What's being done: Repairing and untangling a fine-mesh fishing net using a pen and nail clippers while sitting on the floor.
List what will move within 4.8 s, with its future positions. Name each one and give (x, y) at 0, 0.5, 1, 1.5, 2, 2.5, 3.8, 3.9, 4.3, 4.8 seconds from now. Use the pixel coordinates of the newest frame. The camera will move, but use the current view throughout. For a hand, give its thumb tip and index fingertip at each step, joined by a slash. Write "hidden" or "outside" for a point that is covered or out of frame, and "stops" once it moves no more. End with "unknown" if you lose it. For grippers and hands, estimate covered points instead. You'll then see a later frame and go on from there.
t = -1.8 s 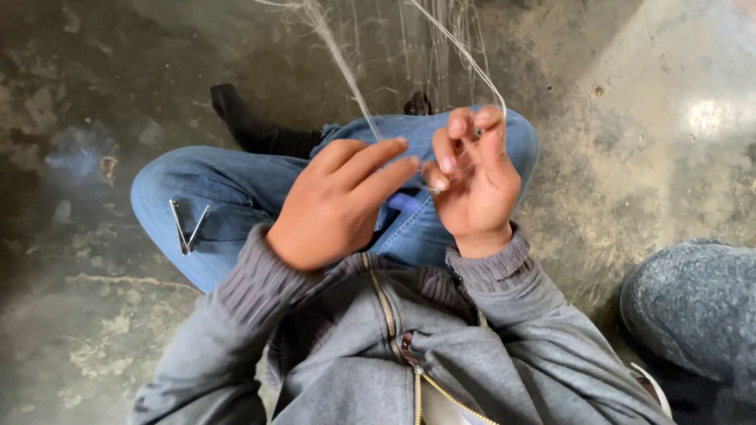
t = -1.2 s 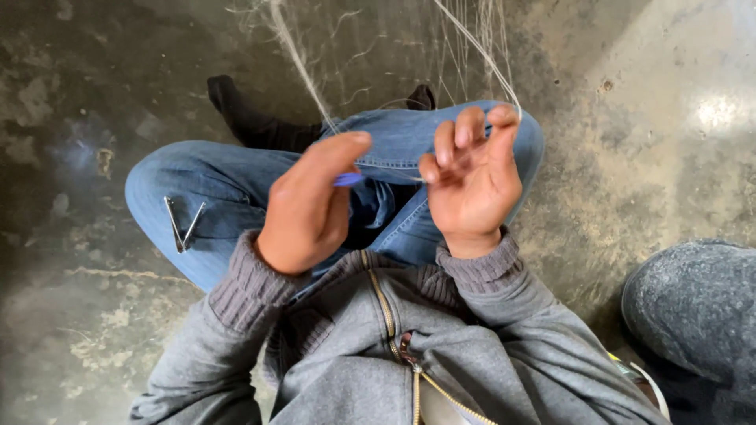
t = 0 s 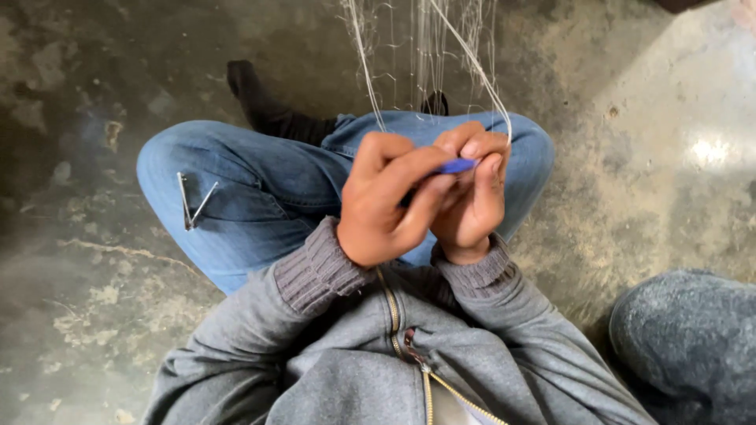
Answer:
blue pen-like netting needle: (449, 168) (433, 9) (439, 95) (442, 141) (423, 181) (314, 119) (413, 35) (425, 25) (480, 259) (446, 161)
white fine-mesh fishing net: (428, 59) (430, 55) (444, 56) (450, 66) (452, 67) (440, 65) (459, 74) (477, 87) (452, 78) (452, 77)
left hand: (443, 180)/(446, 152) (415, 58)/(429, 48) (410, 34)/(427, 31) (434, 134)/(425, 138) (417, 178)/(440, 125) (327, 136)/(327, 112) (437, 39)/(395, 87) (490, 38)/(512, 53) (470, 265)/(482, 244) (429, 163)/(435, 153)
right hand: (501, 155)/(473, 155) (422, 139)/(463, 139) (465, 117)/(483, 132) (499, 138)/(507, 146) (506, 138)/(504, 146) (471, 160)/(493, 164) (451, 163)/(482, 173) (453, 162)/(485, 172) (507, 161)/(499, 167) (537, 171)/(499, 176)

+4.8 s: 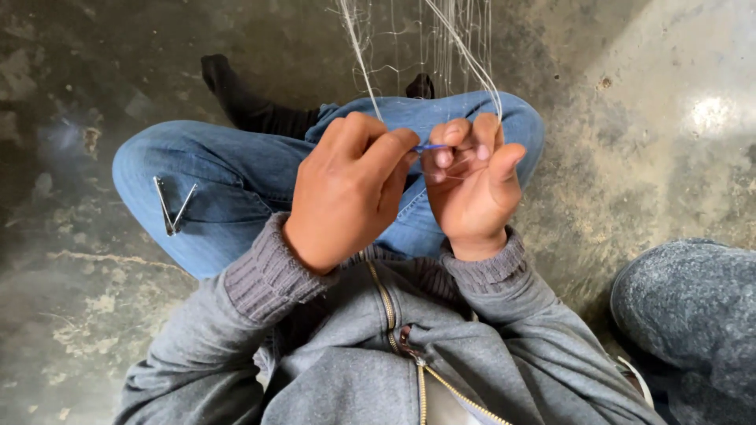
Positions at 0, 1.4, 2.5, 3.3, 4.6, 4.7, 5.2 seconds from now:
blue pen-like netting needle: (423, 148) (344, 286) (416, 137) (447, 179) (404, 180) (404, 188) (349, 149)
white fine-mesh fishing net: (423, 57) (427, 57) (426, 60) (401, 61) (431, 24) (427, 18) (399, 13)
left hand: (405, 150)/(411, 140) (368, 285)/(408, 269) (401, 138)/(408, 129) (435, 177)/(441, 148) (397, 158)/(428, 151) (395, 165)/(423, 159) (342, 141)/(376, 132)
right hand: (517, 151)/(481, 159) (475, 157)/(482, 156) (564, 199)/(485, 163) (558, 133)/(476, 173) (528, 133)/(502, 155) (539, 123)/(512, 144) (519, 118)/(498, 132)

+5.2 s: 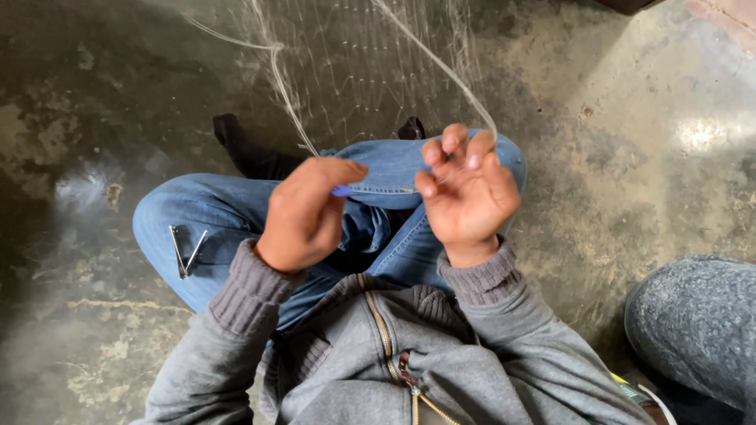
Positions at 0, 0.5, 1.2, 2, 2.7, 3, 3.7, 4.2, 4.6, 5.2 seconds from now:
blue pen-like netting needle: (341, 191) (328, 139) (370, 153) (408, 158) (481, 283) (471, 400) (396, 206) (432, 171) (459, 220) (399, 246)
white fine-mesh fishing net: (378, 77) (385, 76) (371, 74) (389, 81) (405, 82) (414, 82) (409, 82) (430, 82) (412, 81) (430, 80)
left hand: (335, 185)/(365, 175) (307, 155)/(322, 152) (340, 144)/(356, 133) (376, 144)/(385, 150) (492, 263)/(493, 284) (466, 384)/(497, 376) (365, 196)/(401, 180) (423, 159)/(411, 166) (445, 221)/(459, 199) (406, 252)/(412, 227)
right hand: (492, 155)/(476, 168) (466, 160)/(461, 173) (480, 182)/(458, 205) (526, 212)/(472, 231) (468, 208)/(480, 186) (496, 187)/(482, 180) (517, 187)/(486, 178) (516, 215)/(486, 189) (496, 196)/(477, 192) (498, 186)/(492, 177)

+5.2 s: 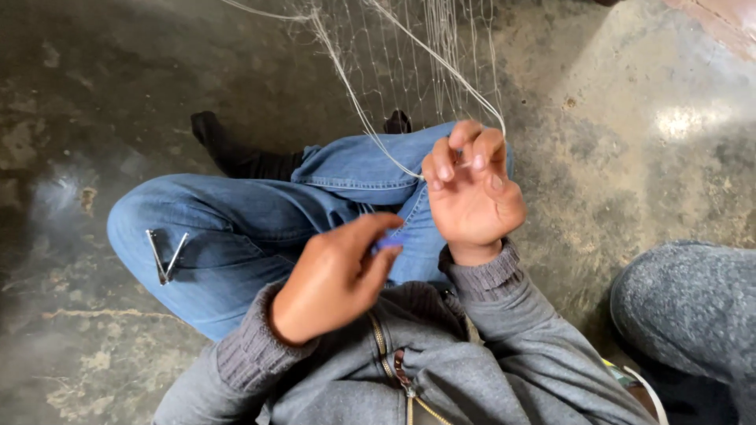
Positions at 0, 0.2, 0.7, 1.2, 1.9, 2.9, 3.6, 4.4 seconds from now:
blue pen-like netting needle: (387, 242) (389, 272) (421, 304) (456, 305) (399, 209) (420, 194) (419, 392) (396, 262)
white fine-mesh fishing net: (413, 71) (411, 68) (402, 71) (403, 77) (407, 78) (387, 82) (387, 78) (391, 67)
left hand: (395, 248)/(401, 222) (390, 272)/(429, 256) (423, 284)/(457, 279) (443, 287)/(446, 279) (396, 220)/(393, 201) (409, 193)/(410, 183) (432, 345)/(433, 333) (406, 270)/(440, 254)
right hand: (486, 178)/(479, 169) (488, 181)/(481, 170) (471, 183)/(474, 171) (477, 200)/(480, 183) (489, 200)/(479, 186) (470, 190)/(461, 191) (445, 188)/(450, 176) (420, 179)/(459, 172)

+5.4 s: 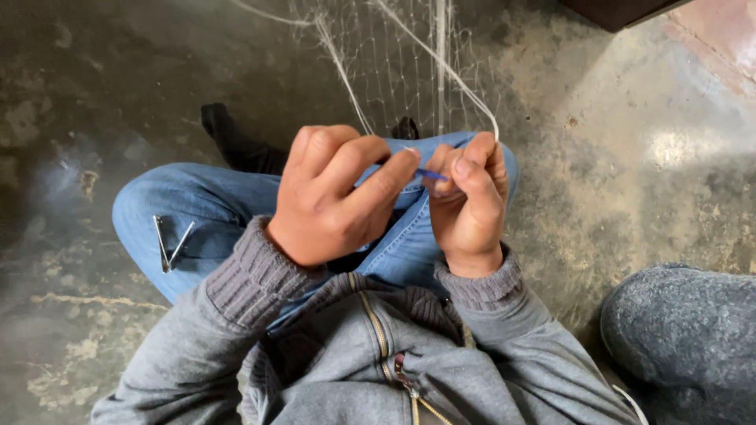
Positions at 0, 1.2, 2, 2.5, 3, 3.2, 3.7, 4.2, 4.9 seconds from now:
blue pen-like netting needle: (425, 174) (406, 249) (429, 202) (430, 210) (432, 208) (432, 208) (422, 210) (446, 211) (447, 210)
metal nail clippers: (170, 246) (170, 246) (170, 246) (170, 246) (170, 246) (170, 246) (190, 235) (383, 207) (376, 230)
white fine-mesh fishing net: (411, 73) (398, 84) (396, 72) (403, 67) (401, 51) (398, 54) (388, 48) (420, 65) (395, 81)
left hand: (397, 167)/(412, 156) (399, 259)/(418, 231) (423, 222)/(427, 214) (241, 261)/(245, 243) (238, 266)/(226, 236) (192, 249)/(149, 233) (215, 248)/(194, 226) (377, 243)/(369, 173) (369, 254)/(366, 215)
right hand: (459, 165)/(468, 176) (439, 206)/(455, 178) (473, 146)/(455, 167) (481, 183)/(462, 176) (487, 190)/(467, 178) (492, 195)/(472, 177) (490, 196)/(460, 177) (513, 193)/(484, 180) (504, 167)/(482, 187)

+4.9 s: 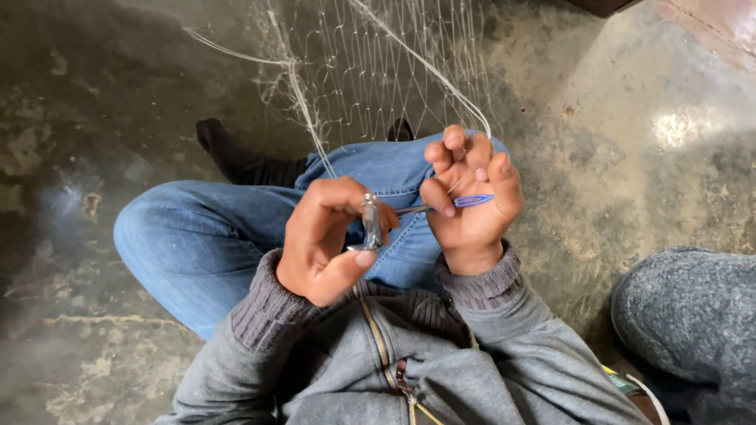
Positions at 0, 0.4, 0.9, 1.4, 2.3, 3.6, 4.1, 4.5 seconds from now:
blue pen-like netting needle: (446, 204) (436, 217) (439, 221) (443, 220) (434, 224) (425, 215) stops
metal nail clippers: (370, 227) (350, 232) (360, 238) (371, 245) (361, 242) (396, 242) (395, 234) (389, 230)
white fine-mesh fishing net: (384, 80) (371, 80) (400, 83) (392, 87) (372, 78) (379, 80) stops
left hand: (370, 252)/(365, 214) (355, 256)/(348, 208) (366, 251)/(296, 170) (388, 261)/(340, 200) (383, 248)/(342, 240) (412, 241)/(390, 231) (410, 239)/(385, 238) (407, 230)/(385, 235)
right hand: (500, 158)/(479, 180) (499, 167)/(469, 192) (506, 198)/(472, 212) (496, 195)/(468, 211) (475, 191)/(452, 216) (427, 225)/(447, 220) (406, 236)/(444, 228) (404, 239)/(443, 230)

